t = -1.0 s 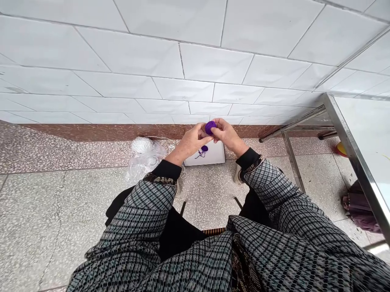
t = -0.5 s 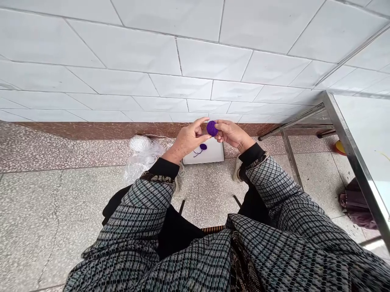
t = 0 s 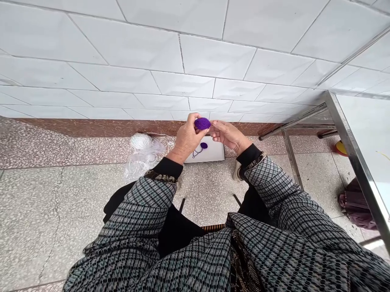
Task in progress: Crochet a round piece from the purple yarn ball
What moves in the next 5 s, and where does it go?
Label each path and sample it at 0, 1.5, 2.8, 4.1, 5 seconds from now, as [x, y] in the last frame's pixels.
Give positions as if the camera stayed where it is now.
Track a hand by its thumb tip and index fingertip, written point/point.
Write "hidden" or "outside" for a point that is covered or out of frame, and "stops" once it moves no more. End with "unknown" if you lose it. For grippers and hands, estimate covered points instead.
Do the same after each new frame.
large purple yarn ball: [202, 124] [209, 124] [212, 149] [214, 129] [218, 126]
left hand: [205, 132]/[202, 121] [206, 123]/[209, 120] [197, 126]/[195, 132] [210, 130]/[207, 136] [211, 140]/[209, 145]
right hand: [204, 121]/[208, 124] [205, 125]/[209, 121] [216, 153]/[208, 148] [213, 132]/[214, 127] [214, 130]/[218, 123]

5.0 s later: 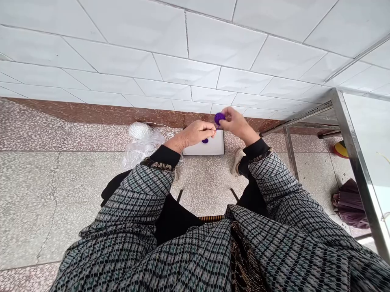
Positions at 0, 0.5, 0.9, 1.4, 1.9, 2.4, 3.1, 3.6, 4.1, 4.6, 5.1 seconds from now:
large purple yarn ball: [219, 119] [223, 109] [213, 137] [216, 129] [221, 112] [217, 126] [213, 130] [214, 114] [216, 113] [212, 128] [217, 125]
small purple yarn ball: [205, 140] [203, 144] [202, 146] [202, 146] [202, 146] [192, 149] [188, 144] [190, 143] [193, 141] [195, 140] [201, 147]
left hand: [212, 132]/[210, 138] [212, 134]/[209, 139] [205, 123]/[205, 129] [209, 132]/[208, 137] [214, 140]/[210, 145] [205, 124]/[206, 129] [207, 122]/[209, 125] [212, 122]/[211, 124] [212, 121]/[214, 128] [205, 122]/[206, 126] [210, 130]/[210, 135]
right hand: [215, 123]/[220, 116] [218, 111]/[223, 108] [215, 141]/[210, 134] [216, 133]/[215, 127] [216, 111]/[222, 111] [214, 129]/[214, 123] [213, 134]/[211, 129] [208, 114]/[215, 113] [211, 114]/[213, 109] [212, 134]/[210, 128] [214, 130]/[216, 123]

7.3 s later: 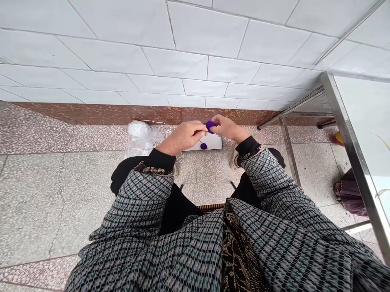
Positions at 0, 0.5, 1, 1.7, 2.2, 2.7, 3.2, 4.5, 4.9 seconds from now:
large purple yarn ball: [211, 127] [215, 116] [207, 136] [210, 130] [214, 115] [207, 130] [212, 125] [210, 122] [212, 126]
left hand: [203, 132]/[205, 137] [207, 138]/[209, 143] [199, 124]/[201, 128] [201, 125]/[204, 129] [210, 135]/[213, 140] [199, 122]/[202, 125] [207, 131]/[209, 136] [204, 128]/[207, 132] [205, 129]/[208, 133]
right hand: [209, 131]/[211, 125] [209, 119]/[216, 114] [206, 139]/[205, 133] [207, 133]/[211, 128] [208, 117]/[216, 115] [204, 132]/[209, 127] [210, 130]/[211, 123] [206, 126]/[208, 119] [210, 129]/[212, 123]

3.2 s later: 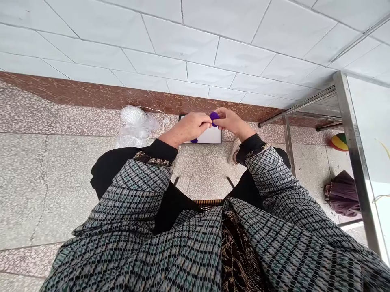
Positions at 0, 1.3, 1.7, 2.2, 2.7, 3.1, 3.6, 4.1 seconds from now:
large purple yarn ball: [214, 118] [213, 114] [214, 119] [212, 112] [210, 127] [215, 108] [209, 125] [216, 113]
left hand: [208, 124]/[210, 129] [205, 121]/[207, 125] [206, 121]/[209, 126] [206, 123]/[208, 127] [203, 118]/[205, 123] [208, 128]/[208, 134] [201, 113]/[203, 117] [209, 131]/[209, 136]
right hand: [212, 124]/[213, 116] [209, 118]/[211, 111] [211, 122]/[214, 116] [207, 115]/[210, 108] [208, 131]/[208, 123] [209, 111]/[215, 106] [208, 128]/[208, 120] [211, 114]/[218, 110]

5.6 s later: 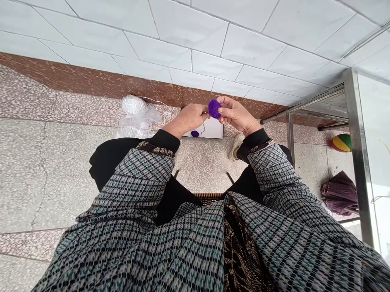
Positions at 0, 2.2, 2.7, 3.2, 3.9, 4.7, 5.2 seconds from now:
large purple yarn ball: [214, 109] hidden [214, 133] [221, 91] [228, 81] [212, 87] [219, 95]

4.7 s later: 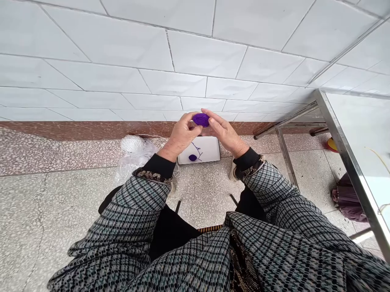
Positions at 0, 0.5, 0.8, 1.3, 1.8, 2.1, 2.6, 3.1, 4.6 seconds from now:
large purple yarn ball: [202, 120] [209, 127] [217, 115] [216, 112] [214, 118] [207, 134] [222, 115] [218, 126] [212, 122]
left hand: [200, 127]/[203, 117] [199, 135]/[206, 124] [195, 136]/[200, 129] [212, 128]/[213, 133] [208, 133]/[208, 139] [200, 126]/[202, 130] [199, 156]/[196, 160] [172, 131]/[172, 130] [212, 132]/[215, 130]
right hand: [202, 118]/[197, 113] [205, 127]/[206, 125] [213, 113]/[215, 114] [212, 108]/[216, 112] [208, 117]/[215, 116] [202, 136]/[204, 131] [218, 105]/[217, 113] [212, 124]/[216, 124] [207, 120]/[211, 121]

